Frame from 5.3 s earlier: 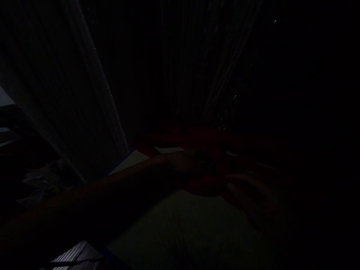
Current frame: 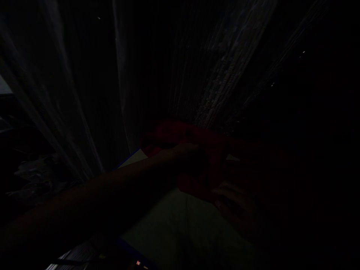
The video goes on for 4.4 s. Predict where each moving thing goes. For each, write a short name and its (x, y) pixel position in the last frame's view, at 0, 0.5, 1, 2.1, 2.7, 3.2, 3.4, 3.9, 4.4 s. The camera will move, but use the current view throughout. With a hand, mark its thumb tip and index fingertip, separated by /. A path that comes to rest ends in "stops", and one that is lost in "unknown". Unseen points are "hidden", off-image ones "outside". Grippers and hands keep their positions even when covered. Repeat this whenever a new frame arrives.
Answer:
red garment: (220, 163) (218, 162) (218, 166) (230, 170) (228, 172) stops

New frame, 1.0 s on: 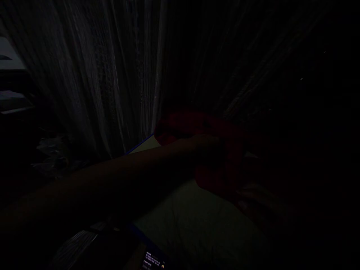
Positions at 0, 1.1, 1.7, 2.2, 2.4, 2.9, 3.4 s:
red garment: (236, 161) (254, 168) (250, 170) stops

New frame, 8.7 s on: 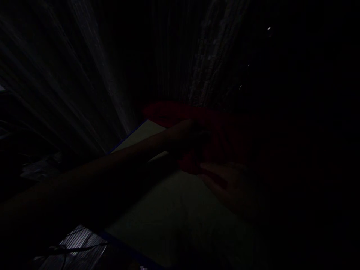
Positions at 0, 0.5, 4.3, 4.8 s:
left hand: (214, 137)/(206, 139) (209, 147)/(218, 134) unknown
right hand: (203, 174)/(194, 167) (219, 164)/(218, 160) (207, 165)/(210, 159) (211, 176)/(212, 164)

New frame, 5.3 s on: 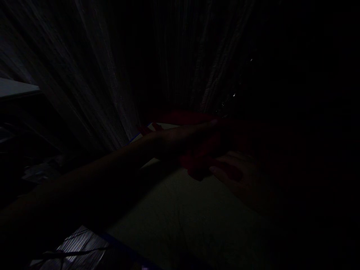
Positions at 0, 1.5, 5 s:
left hand: (223, 124)/(226, 138) (220, 132)/(215, 139) (239, 135)/(256, 153)
right hand: (213, 166)/(213, 164) (215, 162)/(218, 151) (227, 158)/(225, 152)

